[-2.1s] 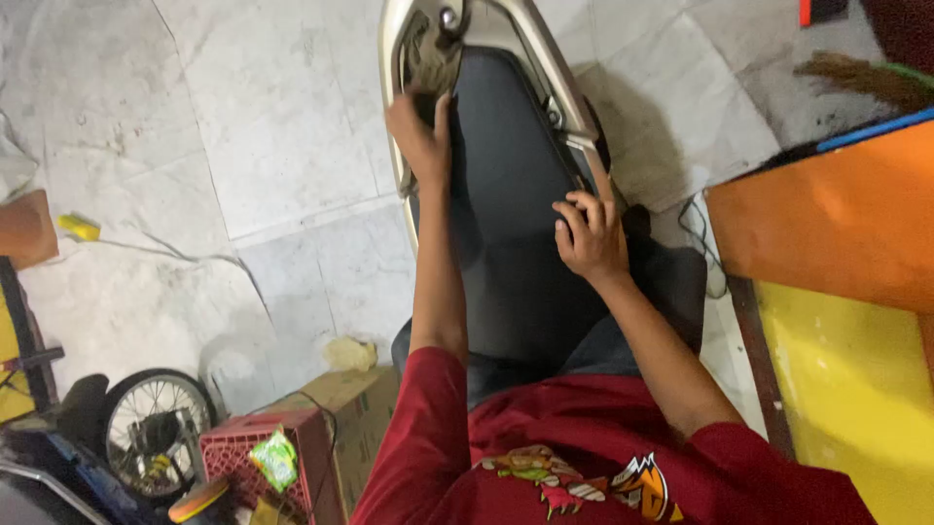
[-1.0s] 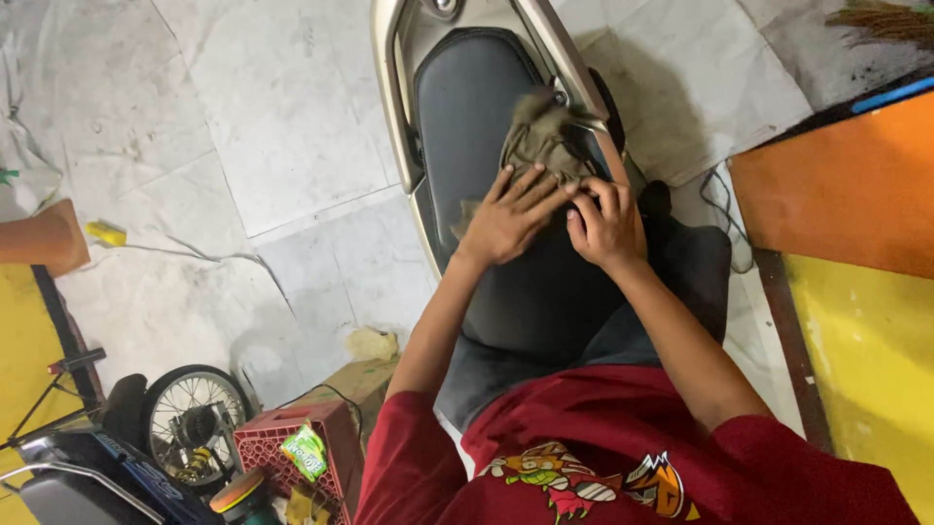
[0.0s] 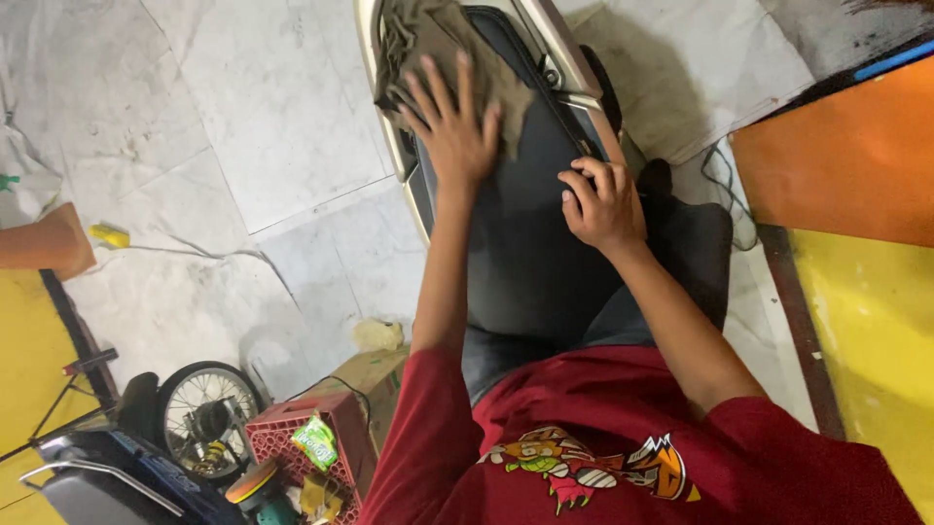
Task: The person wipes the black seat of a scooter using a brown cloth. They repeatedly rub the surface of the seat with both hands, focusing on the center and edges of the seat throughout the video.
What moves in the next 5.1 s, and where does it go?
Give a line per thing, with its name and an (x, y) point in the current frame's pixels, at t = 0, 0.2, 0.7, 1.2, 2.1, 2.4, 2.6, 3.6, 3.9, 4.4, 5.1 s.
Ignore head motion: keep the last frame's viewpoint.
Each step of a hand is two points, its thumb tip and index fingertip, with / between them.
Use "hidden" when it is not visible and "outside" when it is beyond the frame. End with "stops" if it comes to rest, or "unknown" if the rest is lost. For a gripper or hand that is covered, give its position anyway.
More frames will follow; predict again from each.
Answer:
brown cloth: (452, 73) (483, 148) (471, 114) (474, 126) (476, 106) (484, 165) (476, 97) (469, 120) (460, 67) (486, 174) (486, 171)
left hand: (493, 101)/(459, 55) (547, 214)/(530, 171) (505, 96)/(479, 55) (475, 90)/(436, 52) (499, 81)/(446, 48) (523, 154)/(476, 121) (489, 67)/(439, 30) (535, 188)/(500, 142) (499, 88)/(471, 43) (507, 164)/(499, 124) (512, 145)/(465, 107)

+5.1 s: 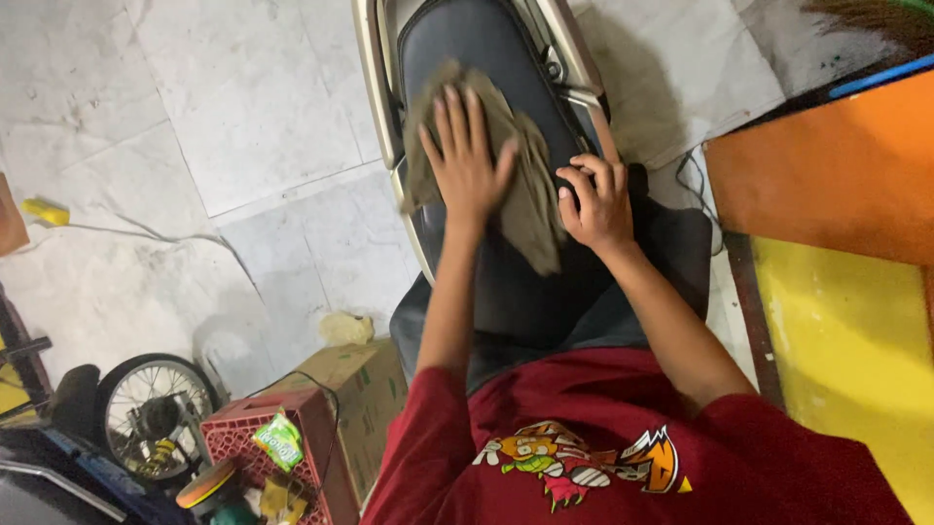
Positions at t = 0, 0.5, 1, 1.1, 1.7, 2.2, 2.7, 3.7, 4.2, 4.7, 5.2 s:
brown cloth: (485, 160) (496, 198) (463, 109) (466, 166) (462, 95) (435, 65) (477, 133) (480, 180) (475, 162) (469, 143) (464, 124)
left hand: (512, 135)/(467, 92) (529, 200)/(492, 161) (499, 117)/(469, 71) (513, 186)/(488, 145) (478, 114)/(459, 61) (483, 59)/(450, 12) (495, 103)/(474, 59) (509, 193)/(490, 159) unknown
right hand: (563, 185)/(562, 171) (565, 189)/(563, 171) (561, 184)/(563, 169) (534, 232)/(535, 219) (500, 357)/(502, 347) (562, 187)/(588, 159) (565, 193)/(592, 163) (550, 199)/(579, 167) (557, 196)/(588, 165) stops

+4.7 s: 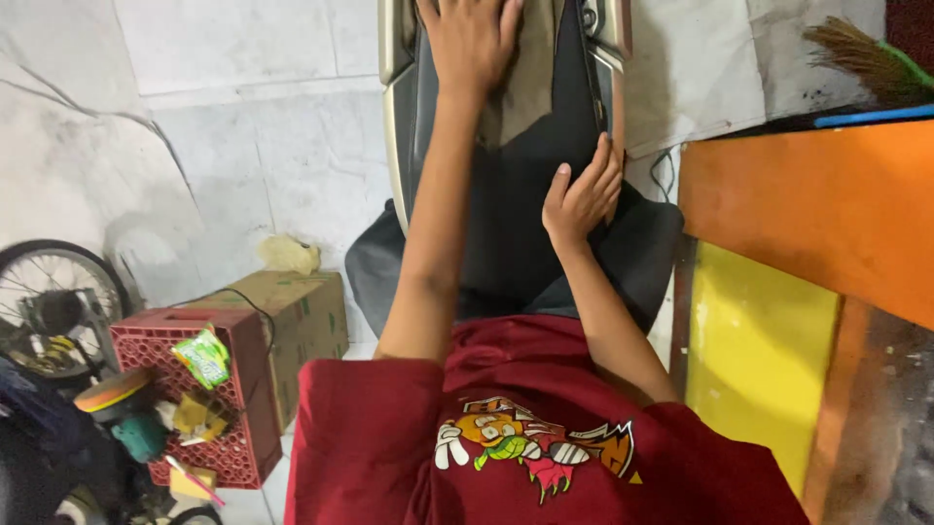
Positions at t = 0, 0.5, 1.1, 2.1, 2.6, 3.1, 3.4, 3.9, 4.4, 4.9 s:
brown cloth: (491, 77) (491, 52) (488, 93) (492, 10) (503, 6) (486, 118) outside (496, 6) (496, 111) (496, 99)
right hand: (568, 161)/(608, 133) (568, 159)/(608, 132) (567, 162)/(608, 134) (568, 161)/(609, 133) (571, 158)/(612, 133) (604, 112)/(605, 109) stops

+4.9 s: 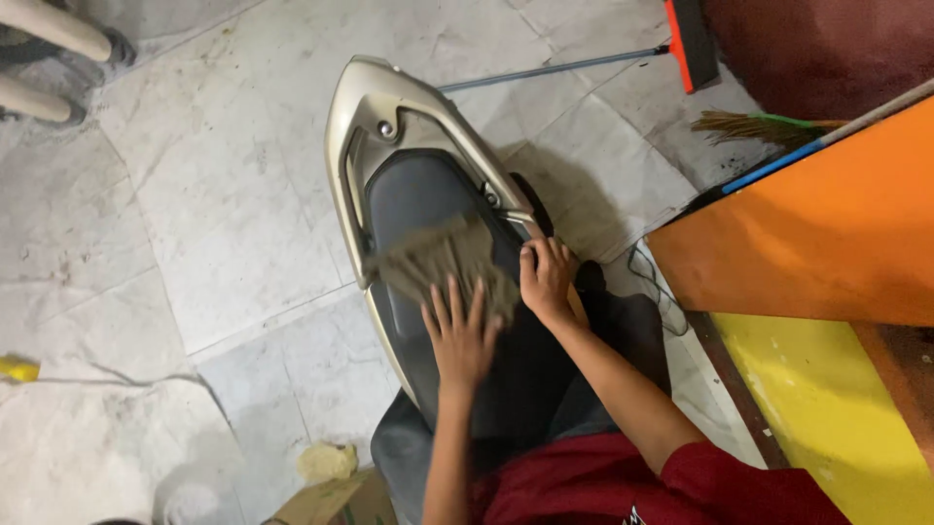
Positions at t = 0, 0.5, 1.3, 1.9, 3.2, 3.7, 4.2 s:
brown cloth: (445, 270) (425, 204) (422, 227) (417, 199) (415, 202) (442, 272) (433, 239)
left hand: (493, 312)/(474, 278) (460, 229)/(441, 195) (468, 270)/(450, 237) (446, 223)/(427, 191) (446, 210)/(427, 180) (488, 299)/(472, 272) (489, 315)/(469, 284)

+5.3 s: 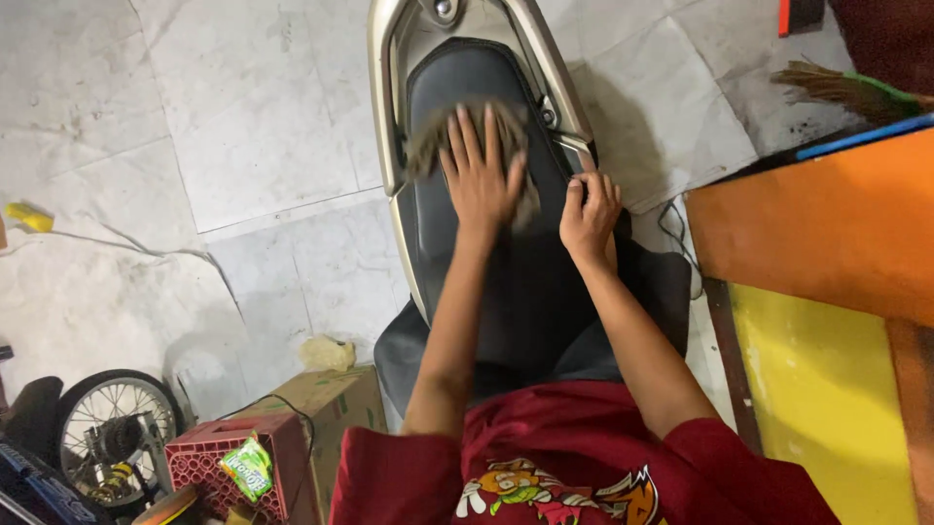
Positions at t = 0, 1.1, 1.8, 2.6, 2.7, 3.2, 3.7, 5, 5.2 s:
brown cloth: (471, 153) (479, 186) (488, 202) (478, 195) (476, 186) (472, 155) (454, 96) (489, 190) (487, 165)
left hand: (522, 157)/(486, 114) (530, 259)/(495, 222) (534, 277)/(506, 234) (533, 252)/(503, 211) (523, 211)/(494, 171) (526, 246)/(503, 204) (506, 146)/(474, 104) (522, 149)/(487, 107) (518, 137)/(487, 95)

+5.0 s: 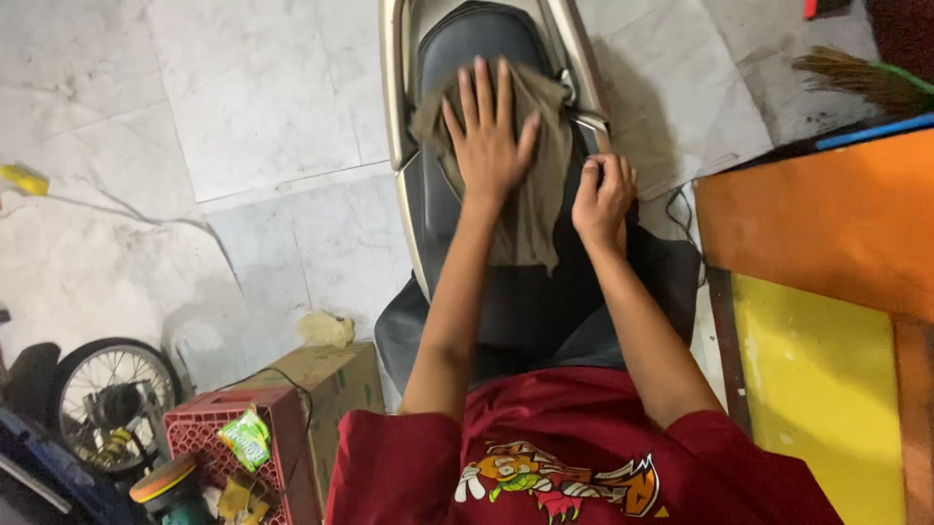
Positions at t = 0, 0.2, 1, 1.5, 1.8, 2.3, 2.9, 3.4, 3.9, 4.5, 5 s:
brown cloth: (496, 153) (495, 126) (471, 110) (461, 70) (477, 139) (449, 21) (468, 21) (481, 92) (491, 130) (487, 99) (500, 126)
left hand: (534, 109)/(499, 61) (530, 96)/(499, 47) (519, 131)/(487, 89) (512, 76)/(470, 33) (534, 206)/(499, 165) (520, 64)/(468, 12) (520, 71)/(478, 22) (531, 205)/(514, 171) (536, 198)/(519, 156) (523, 111)/(491, 63) (520, 97)/(479, 52)

